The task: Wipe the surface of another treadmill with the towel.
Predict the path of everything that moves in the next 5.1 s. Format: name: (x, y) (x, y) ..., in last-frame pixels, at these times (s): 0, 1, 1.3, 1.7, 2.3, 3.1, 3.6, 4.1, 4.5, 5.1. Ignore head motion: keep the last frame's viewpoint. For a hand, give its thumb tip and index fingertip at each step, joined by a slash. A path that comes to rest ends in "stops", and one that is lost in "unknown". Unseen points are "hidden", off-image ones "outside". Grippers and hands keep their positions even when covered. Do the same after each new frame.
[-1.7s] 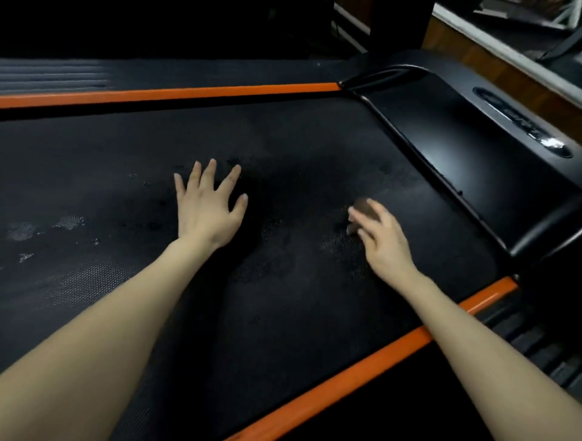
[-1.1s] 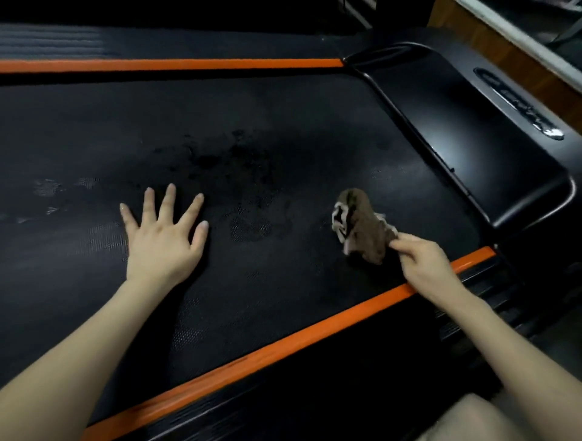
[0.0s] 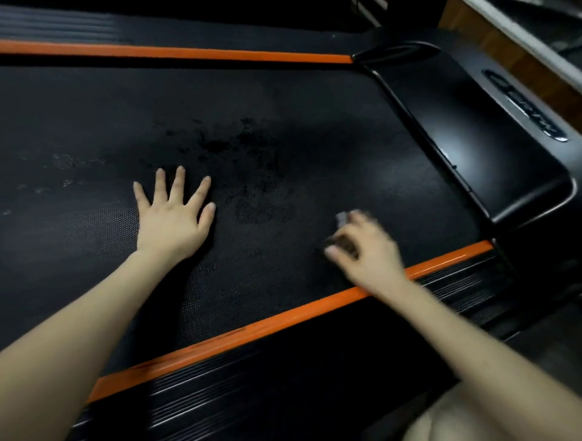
brown towel with white trim: (346, 238) (324, 172) (325, 169) (254, 208) (294, 137) (291, 147) (217, 144) (210, 124) (220, 106) (202, 97)
left hand: (212, 204)/(206, 176) (210, 198)/(205, 174) (189, 163)/(185, 141) (188, 163)/(184, 141) (189, 164)/(186, 144) (183, 133)/(178, 113) (181, 133)/(179, 116) (181, 133)/(179, 117) (181, 132)/(173, 112) (180, 132)/(164, 113)
right hand: (324, 247)/(333, 238) (314, 171)/(325, 155) (315, 164)/(323, 150) (250, 211)/(243, 191) (284, 134)/(288, 126) (282, 146)/(282, 131) (207, 150)/(202, 137) (202, 128)/(199, 117) (212, 108)/(216, 105) (195, 97)/(196, 86)

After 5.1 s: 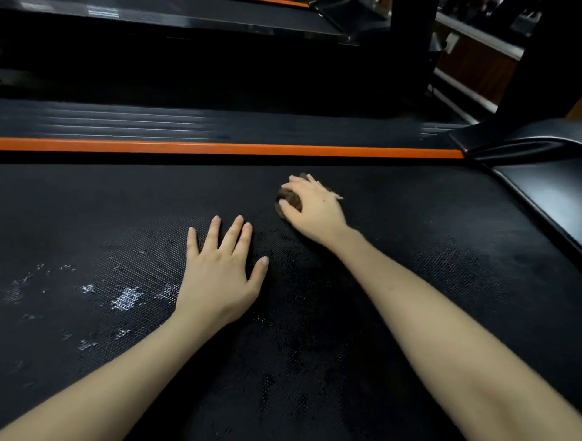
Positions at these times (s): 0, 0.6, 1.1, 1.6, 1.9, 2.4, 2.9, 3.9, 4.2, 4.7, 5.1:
brown towel with white trim: (290, 198) (359, 169) (345, 168) (289, 177) (318, 197) (331, 294) (319, 311) outside outside (307, 357) (304, 346)
left hand: (267, 255)/(247, 220) (269, 255)/(248, 221) (267, 257)/(245, 232) (268, 256)/(248, 221) (267, 255)/(248, 220) (265, 255)/(247, 219) (261, 257)/(247, 225) (211, 421)/(215, 356) (213, 417)/(217, 356) (168, 352)/(171, 302) (168, 353)/(172, 302)
right hand: (283, 200)/(284, 185) (349, 175)/(374, 162) (338, 172)/(348, 161) (275, 202)/(276, 191) (306, 240)/(305, 231) (298, 289)/(335, 238) (306, 327)/(308, 302) outside outside/(412, 430) (300, 311)/(305, 287) (292, 307)/(291, 281)

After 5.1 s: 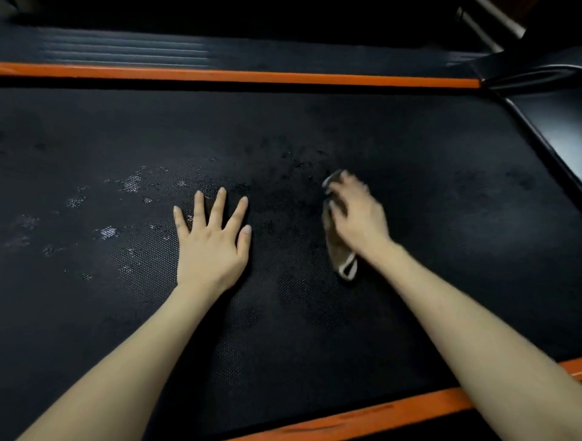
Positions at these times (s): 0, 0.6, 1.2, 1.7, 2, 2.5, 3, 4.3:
brown towel with white trim: (336, 230) (327, 193) (343, 194) (293, 204) (332, 166) (325, 148) (296, 162) (306, 121)
left hand: (249, 224)/(242, 196) (248, 227)/(242, 202) (249, 214)/(242, 190) (238, 179)/(233, 156) (239, 179)/(233, 156) (239, 178)/(233, 155) (238, 180)/(233, 160) (238, 180)/(233, 160)
right hand: (329, 202)/(327, 186) (323, 166)/(330, 151) (340, 172)/(340, 155) (283, 175)/(278, 163) (333, 144)/(332, 131) (333, 128)/(333, 123) (274, 144)/(285, 116) (308, 97)/(306, 94)

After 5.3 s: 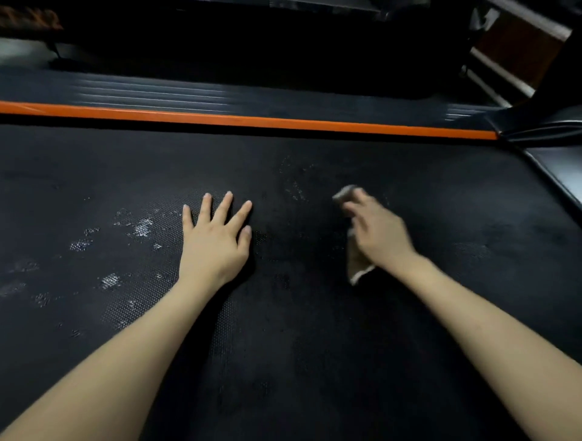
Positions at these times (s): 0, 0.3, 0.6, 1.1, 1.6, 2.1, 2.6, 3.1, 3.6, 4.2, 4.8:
brown towel with white trim: (356, 239) (316, 348) (377, 348) (338, 386) (246, 414) (272, 365) (315, 310) (283, 280) (260, 245) (210, 291) (252, 212)
left hand: (247, 225)/(247, 201) (247, 225)/(246, 199) (214, 304)/(214, 265) (196, 333)/(200, 289) (197, 333)/(199, 288) (198, 337)/(200, 286) (195, 334)/(202, 289) (179, 301)/(182, 265) (166, 260)/(175, 231) (167, 263)/(174, 235) (167, 263)/(175, 236)
right hand: (356, 219)/(349, 202) (310, 320)/(302, 297) (383, 318)/(383, 292) (287, 422)/(301, 320) outside/(226, 424) (270, 404)/(260, 381) (300, 337)/(316, 290) (269, 301)/(276, 288) (252, 267)/(257, 258) (210, 316)/(206, 309) (261, 231)/(251, 224)

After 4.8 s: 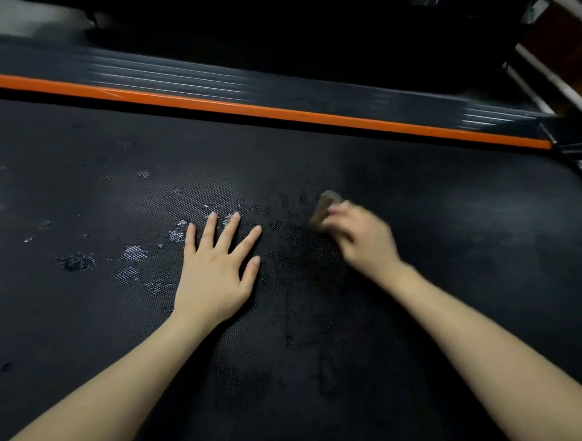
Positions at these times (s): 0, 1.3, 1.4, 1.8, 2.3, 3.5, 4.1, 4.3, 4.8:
brown towel with white trim: (327, 212) (302, 205) (303, 202) (350, 160) (360, 145) (287, 189) (299, 297) (304, 279) (282, 366)
left hand: (256, 257)/(255, 231) (248, 205)/(243, 182) (248, 205)/(244, 180) (249, 204)/(244, 179) (247, 204)/(242, 181) (248, 204)/(245, 180) (246, 202)/(243, 178) (243, 209)/(240, 181) (220, 339)/(221, 298)
right hand: (336, 231)/(325, 224) (295, 225)/(295, 211) (292, 217)/(292, 199) (348, 164)/(345, 157) (358, 145)/(358, 141) (268, 204)/(263, 199) (289, 320)/(277, 306) (296, 294)/(289, 283) (267, 398)/(259, 380)

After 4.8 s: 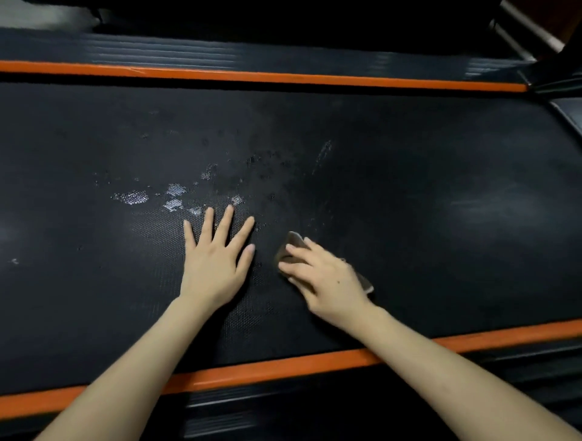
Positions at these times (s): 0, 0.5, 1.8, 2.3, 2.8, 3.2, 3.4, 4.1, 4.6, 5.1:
brown towel with white trim: (301, 258) (329, 279) (337, 181) (305, 177) (284, 180) (272, 229) (271, 192) (276, 131) (291, 124) (294, 124)
left hand: (252, 246)/(248, 223) (248, 248)/(246, 220) (223, 207)/(220, 184) (225, 208)/(223, 187) (224, 208)/(223, 188) (216, 193)/(214, 177) (203, 172)/(200, 152) stops
right hand: (292, 279)/(284, 271) (306, 297)/(297, 283) (329, 186)/(328, 173) (305, 183)/(298, 172) (291, 191)/(279, 179) (259, 253)/(253, 236) (267, 203)/(261, 197) (266, 139)/(261, 134) (273, 122)/(270, 118) (271, 112)/(270, 108)

